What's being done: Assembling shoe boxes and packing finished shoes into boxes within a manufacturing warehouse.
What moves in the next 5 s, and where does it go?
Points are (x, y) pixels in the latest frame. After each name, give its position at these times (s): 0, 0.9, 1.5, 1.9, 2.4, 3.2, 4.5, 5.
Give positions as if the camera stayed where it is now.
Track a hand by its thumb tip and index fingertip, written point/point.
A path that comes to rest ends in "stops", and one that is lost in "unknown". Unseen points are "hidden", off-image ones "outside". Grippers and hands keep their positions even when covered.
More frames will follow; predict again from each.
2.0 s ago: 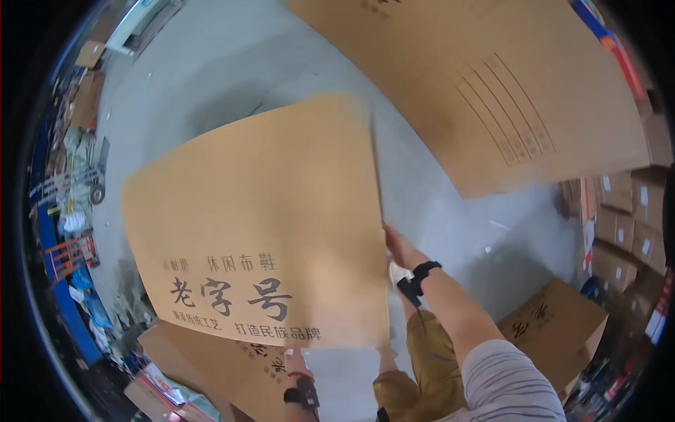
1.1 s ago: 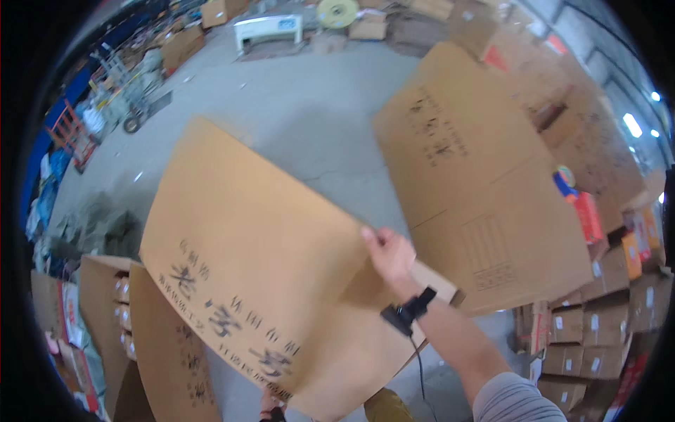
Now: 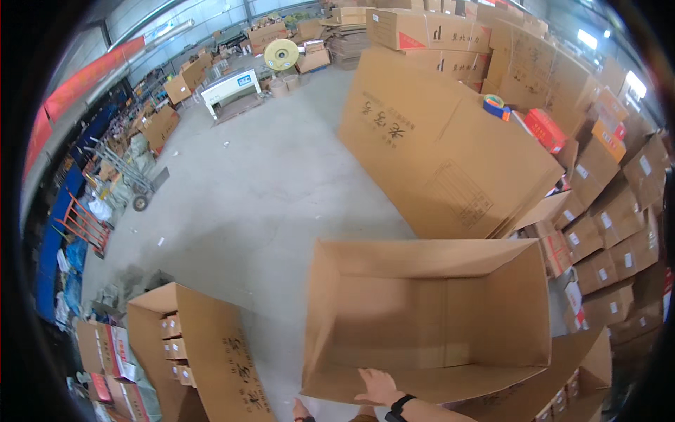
large brown printed carton: (427, 316) (447, 324) (578, 310) (594, 311) (594, 311) (594, 311) (540, 383) (553, 336)
curled white label backing sheet: hidden hidden (523, 383) (609, 401) (610, 327) hidden hidden hidden
white printed carton label: hidden hidden hidden hidden (636, 348) (613, 270) (414, 418) (431, 375)
left hand: (291, 396)/(298, 402) (320, 377)/(337, 380) (515, 400)/(511, 382) (604, 402)/(628, 368) (599, 324)/(621, 299) (610, 266)/(606, 260) (603, 255)/(598, 244) (585, 287)/(584, 266)
right hand: (357, 394)/(363, 370) (549, 399)/(561, 384) (589, 402)/(607, 383) unknown

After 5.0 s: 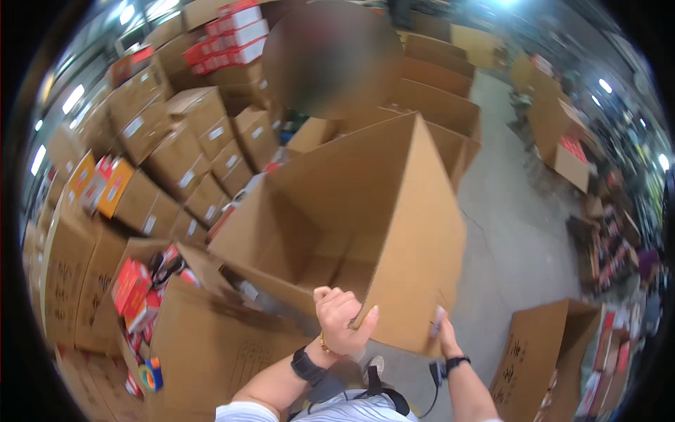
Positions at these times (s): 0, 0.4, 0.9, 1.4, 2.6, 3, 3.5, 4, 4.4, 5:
large brown printed carton: (343, 237) (324, 239) (324, 239) (324, 239) hidden hidden hidden hidden hidden hidden
white printed carton label: (437, 322) (446, 320) (458, 318) hidden hidden hidden hidden hidden hidden hidden
left hand: (375, 309)/(355, 321) (380, 323)/(382, 305) (452, 326)/(452, 310) (497, 271)/(493, 262) (561, 194)/(555, 193) (588, 182)/(585, 182) (594, 179)/(591, 179) (587, 180)/(585, 181) (580, 173)/(577, 173) (585, 158)/(583, 158)
right hand: (444, 312)/(433, 311) (457, 350)/(451, 353) (509, 373)/(506, 375) (563, 291)/(557, 296) (605, 221)/(604, 224) (608, 264)/(607, 264) (613, 230)/(612, 232) (615, 227)/(614, 229) (615, 180)/(614, 182) (623, 132)/(623, 130)

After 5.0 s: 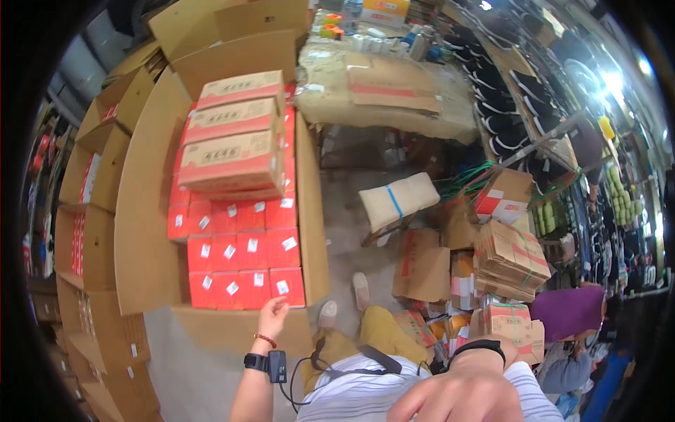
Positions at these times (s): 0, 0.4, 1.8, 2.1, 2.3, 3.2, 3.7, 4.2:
brown shoe box with red stripe: (392, 84) (392, 84) (392, 84) (386, 87) (386, 87) (399, 77) (395, 82) (406, 77)
left hand: (287, 306)/(285, 298) (325, 306)/(321, 301) (340, 160)/(339, 162) (352, 111)/(343, 97) (352, 104)/(337, 95) (385, 57)/(379, 60) (380, 74)/(375, 58) (384, 65)/(378, 57)
right hand: outside (411, 216)/(401, 220) (422, 136)/(422, 140) (426, 115)/(432, 106) (422, 121)/(428, 107) (416, 72)/(415, 72) (421, 78)/(422, 67) (433, 69)/(432, 63)

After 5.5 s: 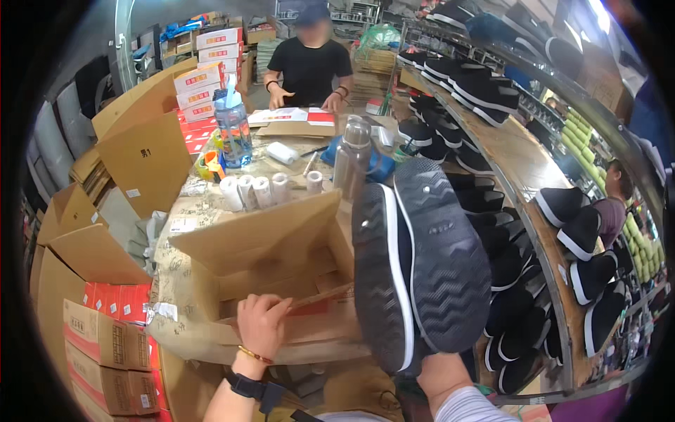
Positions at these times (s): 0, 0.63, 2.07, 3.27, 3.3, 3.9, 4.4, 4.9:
brown shoe box with red stripe: (272, 269) (277, 274) (285, 273) (185, 207) (183, 208) (184, 213) stops
black shoe with white sole edge: (385, 280) (300, 285) hidden hidden hidden hidden hidden hidden
black shoe with white sole edge: (445, 258) (375, 281) hidden hidden hidden hidden hidden hidden
white roll of size labels: (247, 191) (247, 191) (247, 191) (247, 191) (247, 191) (229, 218) (221, 239) (229, 235)
left hand: (286, 312)/(289, 300) (270, 301)/(275, 289) (262, 317)/(260, 259) (194, 227)/(165, 212) (194, 224)/(165, 210) (219, 229)/(202, 205) (218, 248)/(213, 236) (211, 259)/(208, 262)
right hand: (445, 261)/(429, 247) (375, 275)/(351, 261) (330, 291)/(303, 251) (301, 248)/(299, 231) (290, 232)/(289, 216) (236, 224)/(238, 218) (221, 244)/(222, 243) (236, 229)/(241, 228)

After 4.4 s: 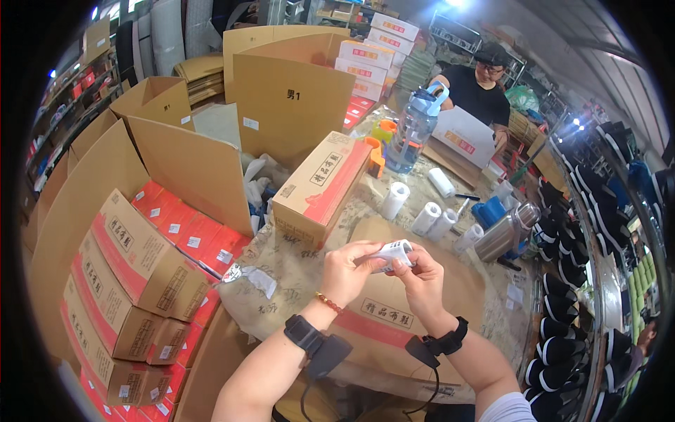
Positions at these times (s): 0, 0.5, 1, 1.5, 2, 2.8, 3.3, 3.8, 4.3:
white roll of size labels: (394, 254) (381, 244) (409, 212) stops
small white size sticker: hidden (367, 266) (293, 233) (293, 226) stops
brown shoe box with red stripe: (395, 311) (395, 311) (395, 311) (395, 311) (407, 319) (441, 303) (438, 301) (430, 314) (425, 323)
left hand: (380, 259)/(380, 243) (361, 263)/(356, 265) (297, 236)/(292, 231) (297, 247)/(291, 233) (332, 348)/(321, 305) (383, 263)/(381, 251) (384, 303)/(376, 236) (392, 303)/(399, 272) (408, 320)/(415, 289)
right hand: (394, 261)/(393, 258) (392, 242)/(395, 243) (412, 215)/(421, 204) (445, 335)/(457, 324) (451, 381)/(470, 362) (474, 321)/(469, 304) (474, 313)/(476, 299) (473, 310)/(489, 285) (561, 334)/(574, 332)

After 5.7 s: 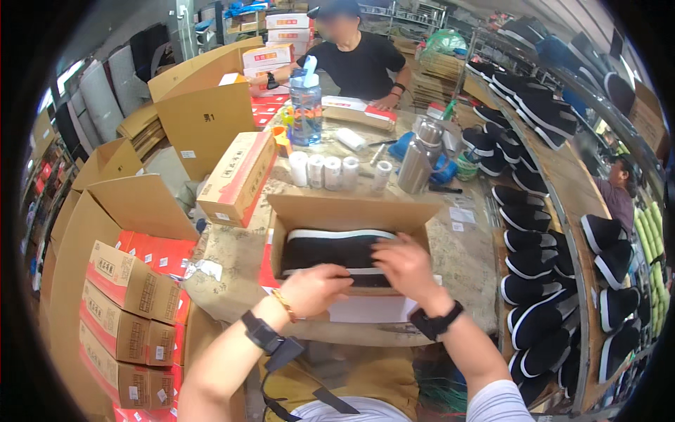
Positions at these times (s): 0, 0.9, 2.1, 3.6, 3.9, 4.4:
brown shoe box with red stripe: (348, 248) (336, 259) (84, 240) hidden hidden hidden
white, red and orange shoe box: (359, 308) (359, 308) (359, 308) (374, 255) (353, 263) (361, 267)
left hand: (340, 293)/(345, 282) (312, 296)/(331, 240) (84, 271)/(92, 256) (259, 215)/(272, 211) (301, 244)/(288, 213) (314, 255)/(312, 223)
right hand: (380, 263)/(378, 258) (392, 293)/(373, 246) (308, 300)/(295, 284) (454, 248)/(460, 219) (362, 252)/(362, 249) (423, 240)/(420, 226)

